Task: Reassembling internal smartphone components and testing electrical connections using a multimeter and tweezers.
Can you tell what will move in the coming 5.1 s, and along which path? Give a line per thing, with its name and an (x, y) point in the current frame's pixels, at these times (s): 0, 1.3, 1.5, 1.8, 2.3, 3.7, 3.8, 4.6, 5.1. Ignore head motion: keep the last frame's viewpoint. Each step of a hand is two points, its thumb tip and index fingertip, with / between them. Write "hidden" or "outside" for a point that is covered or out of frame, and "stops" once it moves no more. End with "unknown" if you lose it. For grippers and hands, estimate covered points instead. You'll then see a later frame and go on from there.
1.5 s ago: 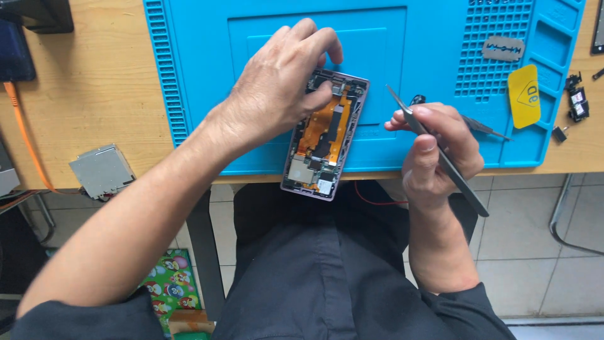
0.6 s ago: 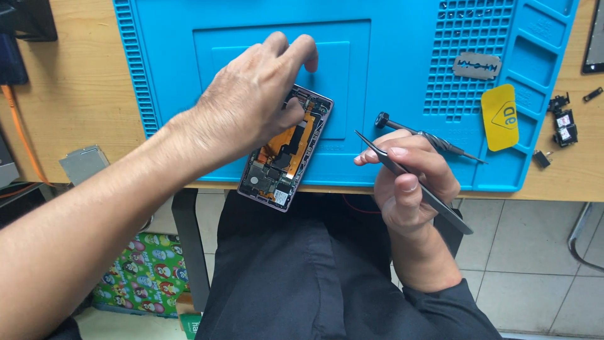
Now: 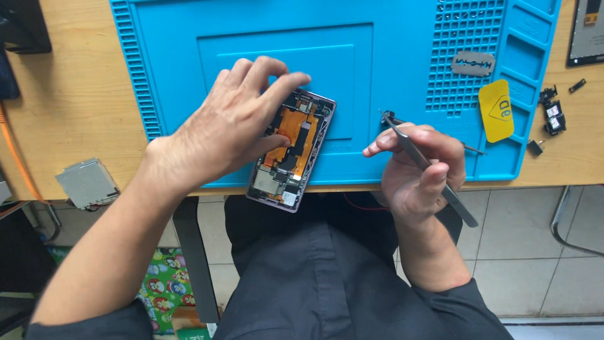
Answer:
opened smartphone chassis: (292, 149) (443, 272) (440, 271) (435, 272) (413, 278) (422, 246) (420, 247) (268, 182) (248, 147)
metal tweezers: (429, 170) (309, 99) (309, 99) (309, 99) (309, 99) (309, 99) (309, 99) (309, 99) (341, 72)
left hand: (278, 143)/(302, 79) (300, 250)/(301, 255) (302, 242)/(308, 253) (316, 239)/(314, 254) (312, 256)/(319, 254) (310, 269)/(313, 251) (309, 275)/(312, 251) (252, 184)/(190, 137) (237, 212)/(222, 166)
right hand: (440, 173)/(414, 140) (396, 266)/(483, 247) (394, 265)/(473, 249) (389, 271)/(464, 244) (377, 279)/(427, 225) (399, 264)/(454, 186) (399, 267)/(455, 186) (314, 177)/(328, 141) (343, 52)/(371, 53)

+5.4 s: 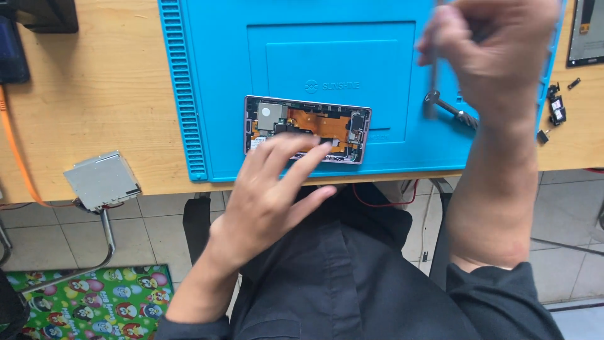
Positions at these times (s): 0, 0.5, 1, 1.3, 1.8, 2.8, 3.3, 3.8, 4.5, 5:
metal tweezers: (434, 55) (446, 139) (410, 151) (385, 159) (379, 164) (449, 155) (424, 166) stops
left hand: (334, 187)/(326, 144) (351, 162)/(353, 122) (351, 160)/(353, 115) (351, 159)/(353, 115) (354, 159)/(352, 114) (342, 135)/(369, 112) (354, 113)/(352, 107) (348, 134)/(346, 122) (355, 119)/(368, 112) (345, 124)/(366, 96)
right hand: (440, 10)/outside (433, 150)/(426, 130) (385, 148)/(385, 137) (372, 155)/(371, 146) (366, 158)/(365, 145) (428, 158)/(425, 130) (385, 157)/(383, 144) stops

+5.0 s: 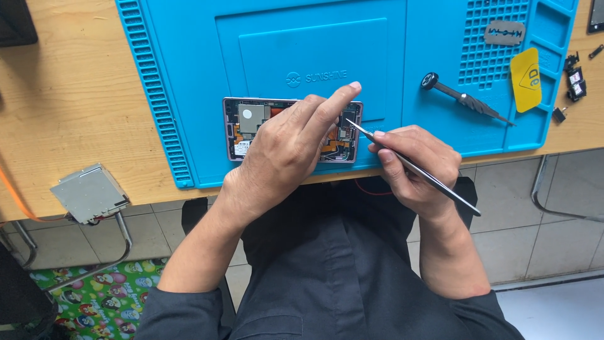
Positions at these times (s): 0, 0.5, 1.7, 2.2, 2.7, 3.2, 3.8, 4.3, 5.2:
metal tweezers: (413, 167) (417, 167) (436, 160) (470, 108) (487, 125) (431, 217) (454, 207) (436, 184) (454, 144)
left hand: (333, 119)/(351, 90) (308, 130)/(310, 123) (327, 146)/(318, 112) (340, 168)/(323, 110) (339, 164)/(330, 102) (338, 194)/(332, 196) (327, 158)/(350, 148) (317, 153)/(332, 142) (346, 143)/(331, 124)
right hand: (379, 150)/(375, 137) (385, 151)/(382, 136) (394, 134)/(380, 125) (464, 104)/(430, 98) (437, 123)/(458, 112) (373, 215)/(380, 205) (396, 198)/(411, 192) (370, 160)/(370, 151) (381, 135)/(376, 131)

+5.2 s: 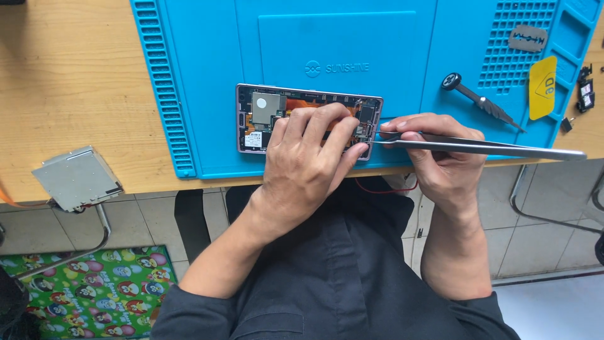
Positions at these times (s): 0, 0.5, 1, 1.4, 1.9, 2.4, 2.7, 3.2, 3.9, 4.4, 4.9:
metal tweezers: (479, 147) (462, 160) (466, 143) (466, 140) (490, 131) (497, 133) (496, 130) (493, 132) (496, 131) (501, 134) (492, 210)
left hand: (364, 139)/(351, 119) (357, 133)/(348, 119) (358, 131)/(352, 115) (356, 129)/(351, 117) (358, 131)/(351, 122) (359, 133)/(351, 130) (348, 147)/(349, 145) (324, 176)/(330, 176) (320, 135)/(326, 127) (329, 133)/(323, 134) (464, 99)/(475, 102)
right hand: (403, 133)/(396, 128) (388, 132)/(386, 128) (389, 130)/(387, 121) (390, 130)/(387, 121) (429, 123)/(418, 114) (420, 128)/(410, 107) (419, 127)/(408, 107) (422, 129)/(411, 112) (426, 129)/(417, 111) (437, 128)/(425, 111) (465, 179)/(458, 169)

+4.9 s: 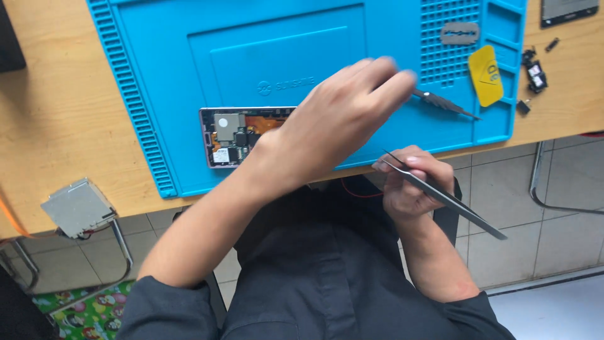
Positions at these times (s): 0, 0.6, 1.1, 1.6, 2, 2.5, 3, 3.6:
metal tweezers: (445, 196) (427, 201) (430, 193) (409, 143) (392, 153) (408, 134) (411, 105) (409, 99)
left hand: (391, 96)/(396, 98) (438, 63)/(458, 51) (327, 79)/(331, 64) (307, 129)/(305, 111) (318, 152)/(297, 116) (304, 156)/(291, 132) (307, 154)/(289, 142) (305, 152)/(285, 148)
right hand: (415, 170)/(411, 162) (393, 171)/(385, 161) (387, 167)/(381, 159) (349, 125)/(340, 117) (338, 122)/(334, 116) (340, 117)/(333, 115) stops

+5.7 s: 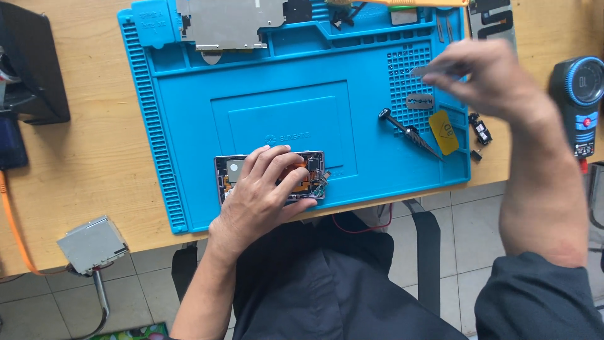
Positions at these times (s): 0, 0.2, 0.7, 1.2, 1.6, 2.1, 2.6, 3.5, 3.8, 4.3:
metal tweezers: (444, 68) (442, 94) (417, 111) (402, 136) (388, 159) (386, 149) (387, 141) (388, 143) (387, 142) (384, 137)
precision screwdriver: (410, 133) (410, 133) (402, 97) hidden hidden hidden hidden hidden hidden hidden
left hand: (318, 202)/(304, 170) (317, 202)/(304, 170) (317, 202)/(303, 164) (317, 197)/(301, 161) (315, 193)/(292, 174) (315, 194)/(289, 180) stops
right hand: (435, 76)/(431, 66) (429, 103)/(419, 92) (410, 110)/(413, 94) unknown

